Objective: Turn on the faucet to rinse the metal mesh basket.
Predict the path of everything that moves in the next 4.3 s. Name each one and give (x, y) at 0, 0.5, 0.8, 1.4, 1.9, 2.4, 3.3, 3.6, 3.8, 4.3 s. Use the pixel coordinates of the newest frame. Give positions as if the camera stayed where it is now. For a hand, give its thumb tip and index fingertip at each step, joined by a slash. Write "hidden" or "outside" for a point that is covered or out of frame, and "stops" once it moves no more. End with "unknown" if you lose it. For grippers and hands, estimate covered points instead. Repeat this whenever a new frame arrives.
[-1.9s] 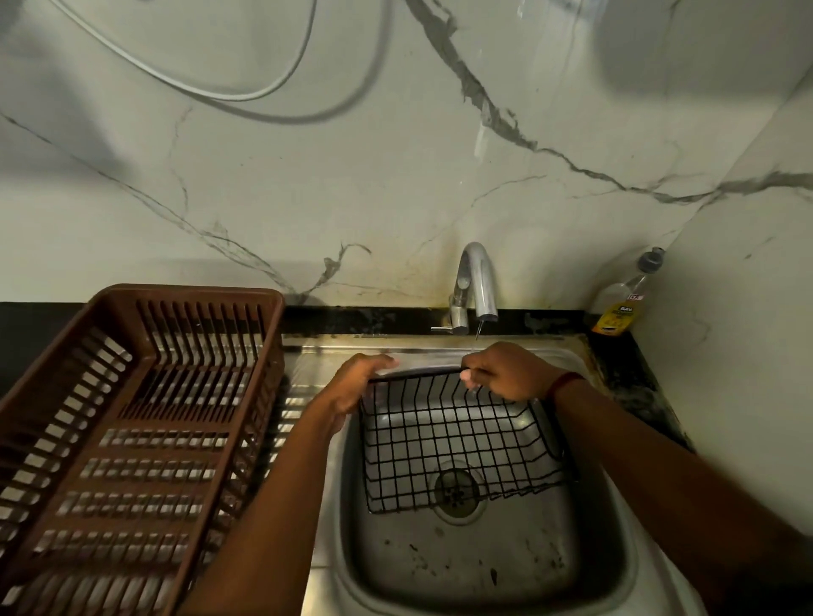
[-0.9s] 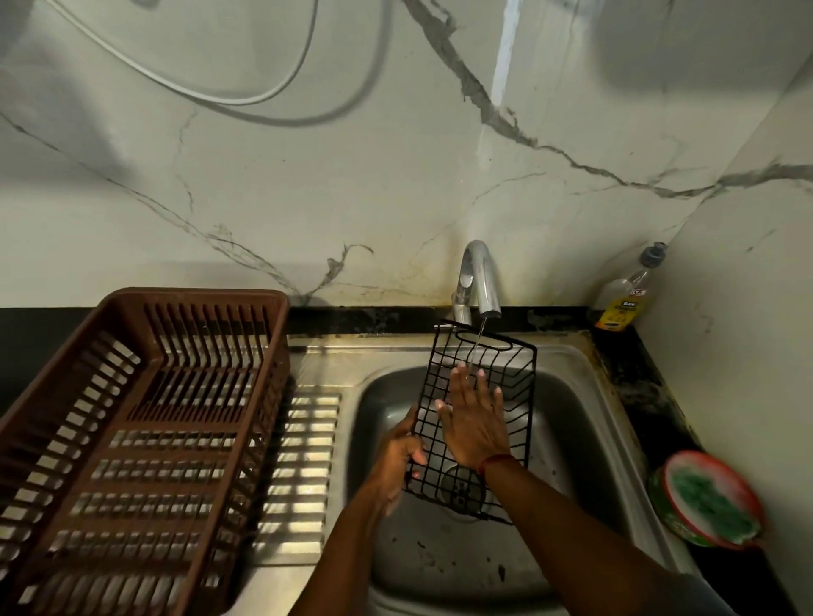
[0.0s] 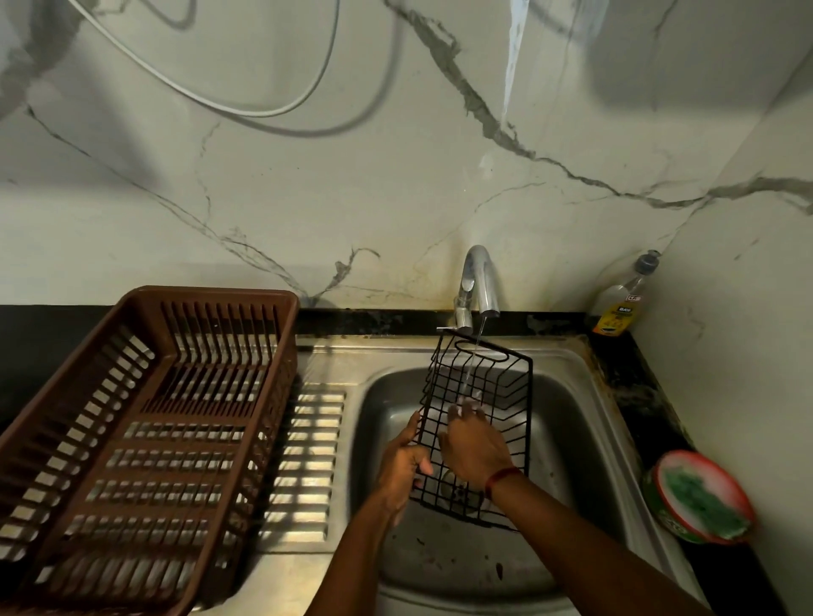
black wire mesh basket: (475, 427) (480, 447) (483, 454) (475, 417) (478, 406) (458, 407) (461, 400) (457, 409) (452, 401) (456, 402)
left hand: (433, 466)/(424, 416) (449, 445)/(449, 455) (447, 410)/(465, 444) (439, 393)/(456, 428) (466, 372)/(445, 393) (443, 374)/(438, 396) (433, 396)/(431, 405) (419, 376)/(425, 397) (449, 381)/(394, 374) (477, 392)/(404, 368)
right hand: (443, 434)/(453, 415) (439, 440)/(468, 462) (445, 404)/(471, 434) (459, 360)/(477, 390) (468, 326)/(475, 348) (460, 347)/(454, 343) (487, 328)/(478, 351) (477, 336)/(473, 349) (466, 335)/(465, 348) (462, 320)/(457, 343)

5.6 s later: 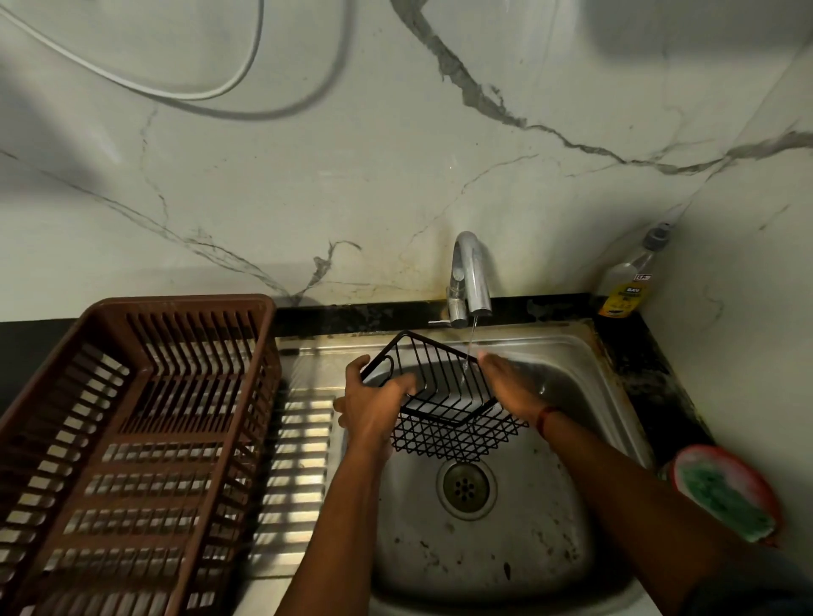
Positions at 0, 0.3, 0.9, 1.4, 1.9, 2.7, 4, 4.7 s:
black wire mesh basket: (445, 400) (455, 399) (471, 409) (466, 400) (447, 402) (458, 404) (455, 401) (448, 396)
left hand: (416, 387)/(376, 356) (407, 397)/(384, 363) (391, 375)/(416, 383) (483, 391)/(435, 390) (438, 406)/(439, 402) (446, 401)/(447, 404) (446, 397)/(388, 373) (415, 381)/(379, 370)
right hand: (483, 351)/(473, 361) (524, 355)/(512, 365) (493, 342)/(499, 359) (455, 323)/(469, 357) (448, 315)/(452, 316) (424, 339)/(427, 331) (450, 319)/(450, 341) (468, 336)/(465, 341)

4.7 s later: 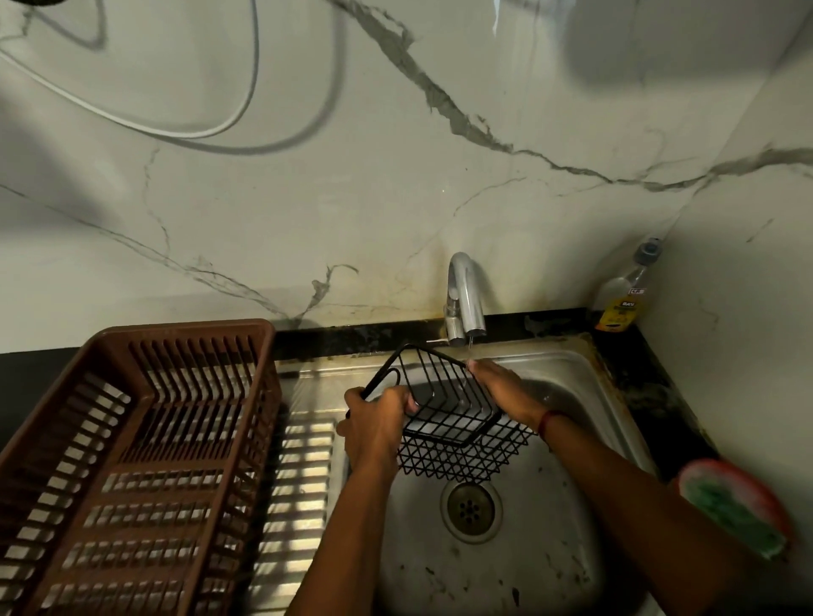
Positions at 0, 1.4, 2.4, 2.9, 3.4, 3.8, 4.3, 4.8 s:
black wire mesh basket: (447, 417) (442, 420) (447, 418) (431, 435) (423, 451) (423, 447) (435, 436) (433, 445)
left hand: (414, 403)/(378, 392) (405, 448)/(447, 461) (393, 434)/(443, 458) (387, 449)/(418, 473) (392, 443)/(345, 452) (402, 440)/(342, 456) (425, 418)/(358, 431) (428, 428)/(356, 435)
right hand: (465, 355)/(463, 360) (454, 366)/(475, 324) (397, 449)/(398, 386) (473, 357)/(468, 346) (474, 365)/(472, 359) (475, 360)/(471, 359) (478, 353)/(454, 333) (443, 364)/(431, 340)

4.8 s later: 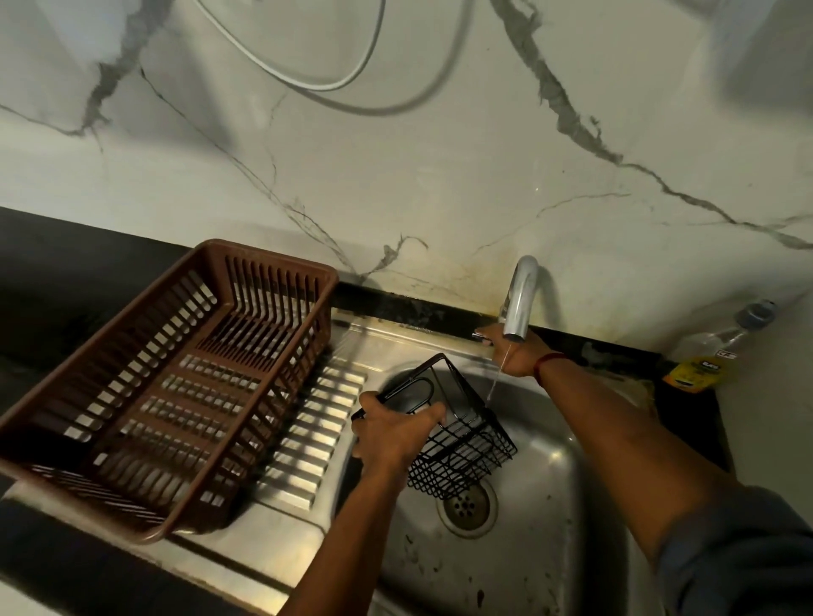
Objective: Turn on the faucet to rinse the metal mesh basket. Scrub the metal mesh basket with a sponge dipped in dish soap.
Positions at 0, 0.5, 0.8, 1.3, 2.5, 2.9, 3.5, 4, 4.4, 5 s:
black wire mesh basket: (442, 428) (446, 424) (447, 435) (472, 475) (529, 528) (535, 532) (533, 549) (546, 545) (547, 552) (551, 563)
green sponge: hidden hidden hidden hidden outside (726, 612) (739, 615) (754, 615) outside outside
chrome faucet handle: (483, 337) (500, 339) stops
left hand: (442, 411)/(377, 393) (447, 407)/(382, 390) (453, 418)/(385, 390) (492, 462)/(423, 411) (569, 538)/(504, 438) (572, 540)/(509, 441) (572, 551)/(503, 450) (585, 548)/(521, 444) (588, 555)/(524, 450) (591, 571)/(524, 458)
right hand: (481, 360)/(477, 334) (500, 343)/(495, 330) (505, 363)/(503, 335) (562, 418)/(549, 410) outside/(735, 600) outside/(715, 582) outside/(736, 576) outside/(726, 576) outside/(751, 598) outside/(721, 575)

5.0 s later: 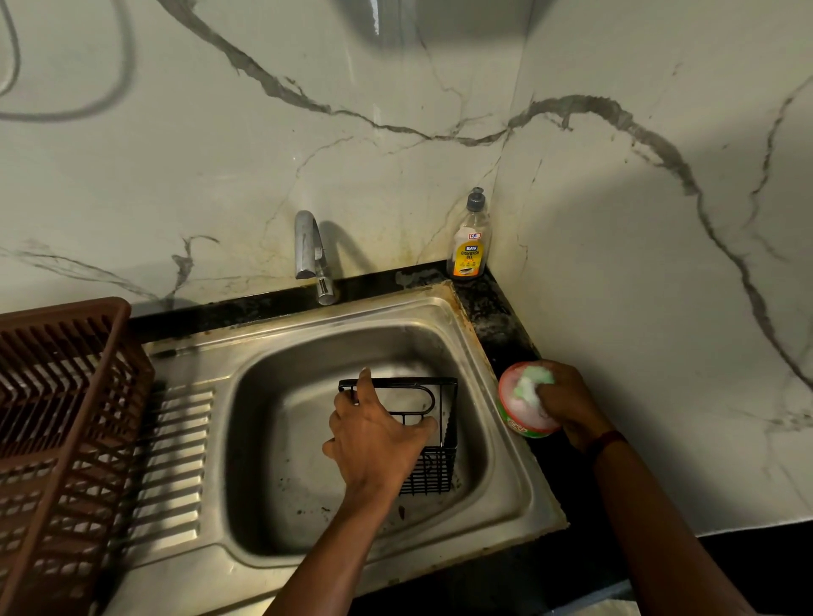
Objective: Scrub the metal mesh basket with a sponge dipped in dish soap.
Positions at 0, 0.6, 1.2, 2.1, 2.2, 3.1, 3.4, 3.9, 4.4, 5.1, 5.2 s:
black wire mesh basket: (409, 431) (407, 432) (416, 426) (408, 428) (402, 425) (376, 406) (369, 407) (353, 408) (345, 386) (354, 374) (358, 372)
green sponge: (536, 381) (529, 366) (525, 379) (530, 378) (530, 376) (398, 333) (389, 340) (351, 358) (393, 349) (396, 345) (386, 343)
left hand: (434, 417)/(363, 369) (433, 418)/(362, 371) (441, 413)/(373, 365) (429, 413)/(364, 364) (423, 413)/(359, 363) (383, 403)/(341, 331) (347, 377)/(302, 354) (341, 362)/(308, 385) (305, 364)/(270, 369) (321, 373)/(291, 366) (323, 375)/(295, 366)
right hand: (530, 397)/(521, 377) (522, 359)/(511, 355) (518, 356)/(509, 364) (537, 374)/(533, 356) (535, 371)/(533, 356) (403, 327)/(398, 322) (394, 338)/(390, 331) (352, 358)/(357, 347) (391, 351)/(394, 339) (382, 351)/(393, 339) (379, 350)/(386, 337)

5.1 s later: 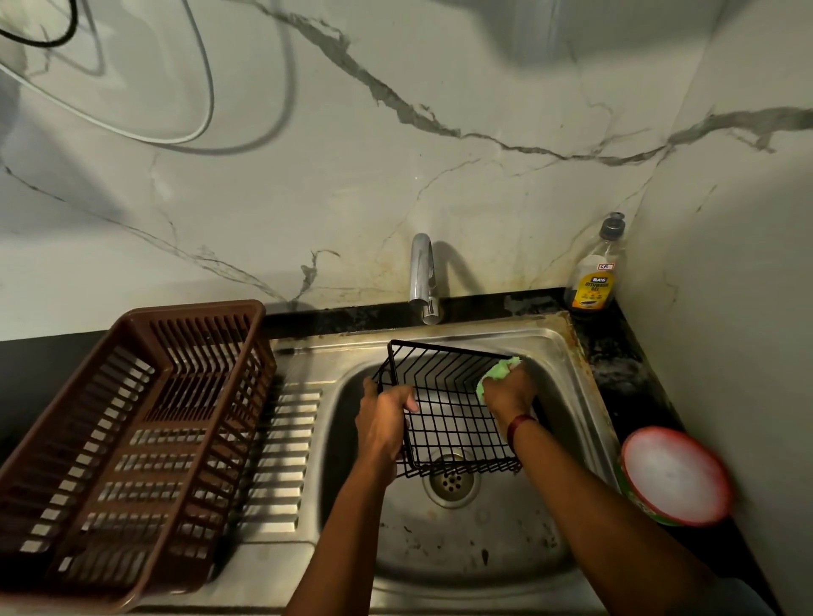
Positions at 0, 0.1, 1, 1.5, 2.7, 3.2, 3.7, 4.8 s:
black wire mesh basket: (455, 409) (459, 407) (472, 408) (475, 407) (502, 422) (495, 423) (480, 448) (484, 462)
green sponge: (498, 377) (488, 374) (441, 354) (443, 362) (417, 385) (433, 387) (432, 363) (483, 355)
left hand: (424, 409)/(392, 386) (425, 409)/(396, 387) (418, 408)/(398, 390) (425, 406)/(399, 386) (433, 425)/(436, 407) (414, 413)/(422, 413) (416, 412)/(418, 414) (448, 450)/(406, 422)
right hand: (483, 381)/(496, 369) (480, 380)/(488, 368) (432, 371)/(433, 354) (436, 367)/(445, 357) (418, 402)/(419, 400) (435, 392)/(437, 381) (442, 372)/(447, 351) (482, 369)/(501, 349)

